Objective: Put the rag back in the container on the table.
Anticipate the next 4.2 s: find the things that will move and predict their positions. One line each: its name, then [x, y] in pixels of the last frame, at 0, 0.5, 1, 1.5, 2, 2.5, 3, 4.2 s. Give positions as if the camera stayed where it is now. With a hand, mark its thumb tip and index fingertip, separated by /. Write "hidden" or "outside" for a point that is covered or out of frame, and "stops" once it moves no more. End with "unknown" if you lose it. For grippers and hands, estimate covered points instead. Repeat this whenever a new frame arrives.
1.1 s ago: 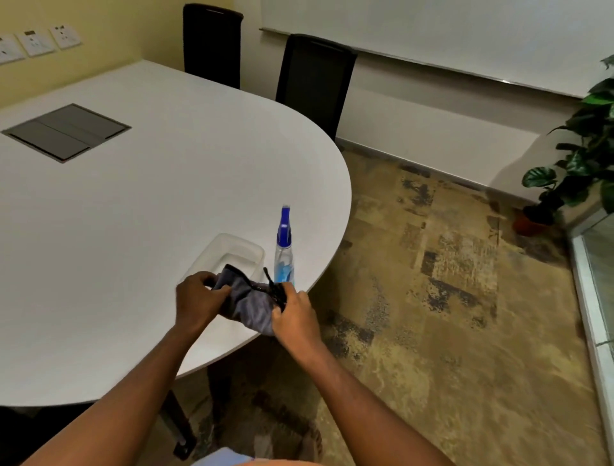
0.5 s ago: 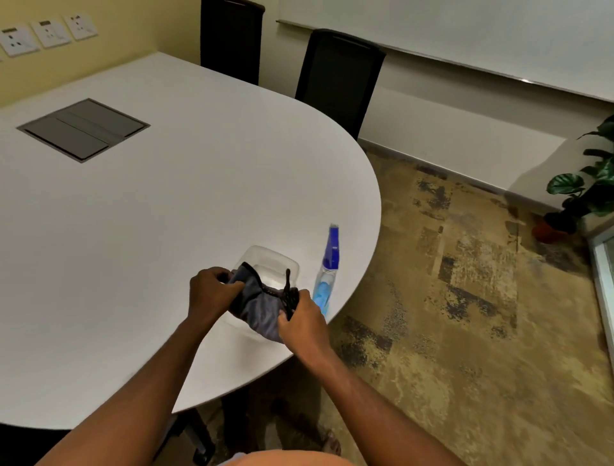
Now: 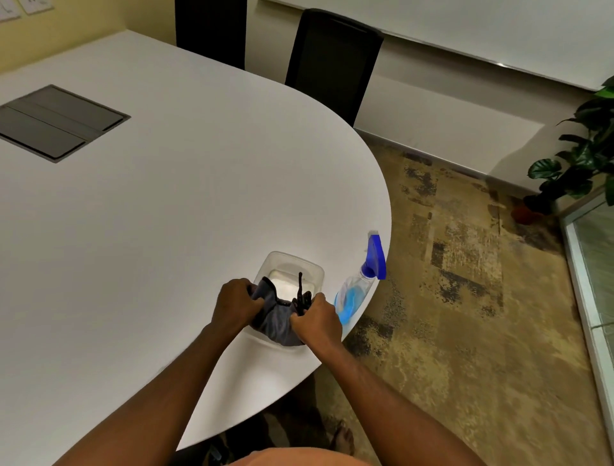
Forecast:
spray bottle with blue trigger head: [359, 284] [359, 284] [359, 284] [359, 284] [359, 276] [311, 231] [286, 254] [287, 266]
left hand: [260, 302]/[255, 303] [264, 302]/[256, 301] [259, 306]/[252, 300] [251, 272]/[245, 278] [245, 265]/[242, 266] [243, 263]/[241, 262] [235, 270]/[232, 269] [293, 297]/[288, 302]
right hand: [290, 313]/[309, 303] [285, 313]/[302, 304] [292, 303]/[307, 298] [341, 289]/[383, 287] [350, 271]/[368, 269] [306, 234]/[318, 217] [283, 262]/[290, 245] [326, 295]/[350, 277]

